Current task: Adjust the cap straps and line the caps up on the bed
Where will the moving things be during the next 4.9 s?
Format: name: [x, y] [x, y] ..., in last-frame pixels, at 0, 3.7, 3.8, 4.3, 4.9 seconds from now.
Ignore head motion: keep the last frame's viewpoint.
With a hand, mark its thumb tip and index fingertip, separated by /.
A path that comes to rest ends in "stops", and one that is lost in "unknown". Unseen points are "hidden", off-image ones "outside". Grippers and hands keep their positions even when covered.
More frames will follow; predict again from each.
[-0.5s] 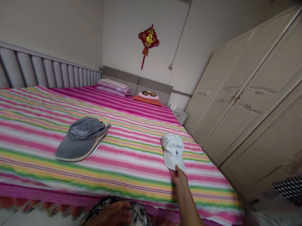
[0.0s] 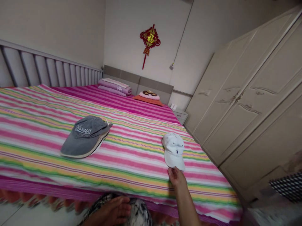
gray baseball cap with white lettering: [87, 136] [98, 133] [107, 162] [111, 217] outside
left hand: [122, 197]/[128, 200] [76, 160]/[86, 144] [74, 196]/[89, 173] [61, 201]/[86, 200] [57, 206]/[84, 191]
right hand: [175, 163]/[172, 163] [121, 196]/[109, 202] [143, 179]/[123, 175] [142, 182]/[128, 188] [147, 206]/[141, 199]

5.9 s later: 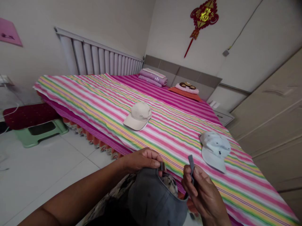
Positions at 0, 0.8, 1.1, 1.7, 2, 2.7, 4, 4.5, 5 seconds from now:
gray baseball cap with white lettering: [155, 198] [153, 201] [152, 200] [152, 199] [152, 198] [153, 202] [153, 203] [153, 205] [151, 205]
left hand: [161, 165]/[165, 169] [161, 164]/[161, 163] [161, 166]/[162, 163] [161, 163]/[163, 160] [163, 164]/[162, 160] [168, 160]/[160, 164] [165, 168]/[158, 172] [164, 172]/[160, 175] [160, 173]/[155, 173]
right hand: [192, 167]/[186, 170] [169, 166]/[170, 173] [166, 168]/[166, 175] [167, 165]/[168, 173] [167, 164]/[167, 171] [162, 170]/[165, 164] [170, 176]/[171, 176] [165, 177]/[163, 170] [163, 179]/[164, 173]

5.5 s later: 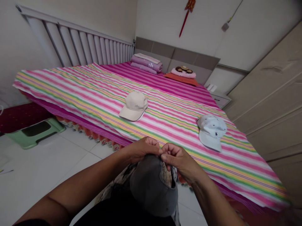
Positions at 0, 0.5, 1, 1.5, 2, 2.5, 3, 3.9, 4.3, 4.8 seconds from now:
left hand: [163, 152]/[158, 154] [160, 157]/[163, 155] [159, 161]/[162, 157] [160, 157]/[159, 157] [161, 157]/[158, 156] [163, 159]/[160, 159] [162, 160]/[162, 159] [160, 157]/[158, 155] [158, 153]/[155, 155] [157, 156]/[155, 157]
right hand: [162, 154]/[163, 155] [167, 152]/[167, 154] [167, 150]/[167, 148] [164, 156]/[169, 160] [164, 157]/[169, 160] [164, 157]/[170, 160] [165, 158]/[170, 160] [159, 161]/[159, 154] [158, 162]/[158, 155] [159, 163]/[158, 157]

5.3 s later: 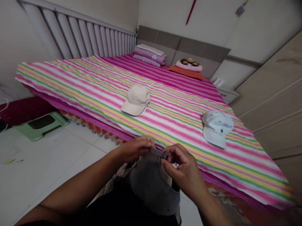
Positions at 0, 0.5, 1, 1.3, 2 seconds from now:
left hand: [155, 143]/[155, 148] [165, 155]/[158, 152] [160, 156]/[153, 153] [163, 154]/[157, 152] [164, 147]/[162, 152]
right hand: [164, 160]/[164, 155] [168, 158]/[166, 150] [166, 163]/[163, 158] [166, 161]/[166, 155] [168, 153]/[164, 151]

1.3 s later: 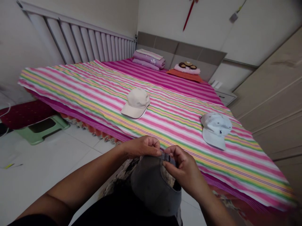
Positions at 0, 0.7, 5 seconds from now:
left hand: [162, 155]/[156, 153] [162, 148]/[161, 153] unknown
right hand: [165, 162]/[164, 155] [167, 153]/[163, 151] unknown

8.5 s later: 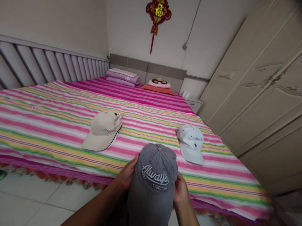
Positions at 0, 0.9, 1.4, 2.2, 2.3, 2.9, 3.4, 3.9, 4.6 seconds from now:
gray baseball cap with white lettering: [155, 181] [162, 138] [166, 133] [165, 138] stops
left hand: [141, 156]/[152, 158] [154, 127]/[157, 130] [157, 119]/[160, 119] [156, 131]/[157, 131] [156, 131]/[156, 128] [154, 123]/[156, 125] [157, 122]/[158, 124] [157, 119]/[156, 120] [175, 119]/[174, 119]
right hand: [170, 167]/[167, 167] [173, 137]/[173, 137] [177, 133]/[175, 134] [174, 140]/[174, 141] [174, 140]/[173, 141] [174, 144]/[175, 142] [162, 152]/[169, 145] stops

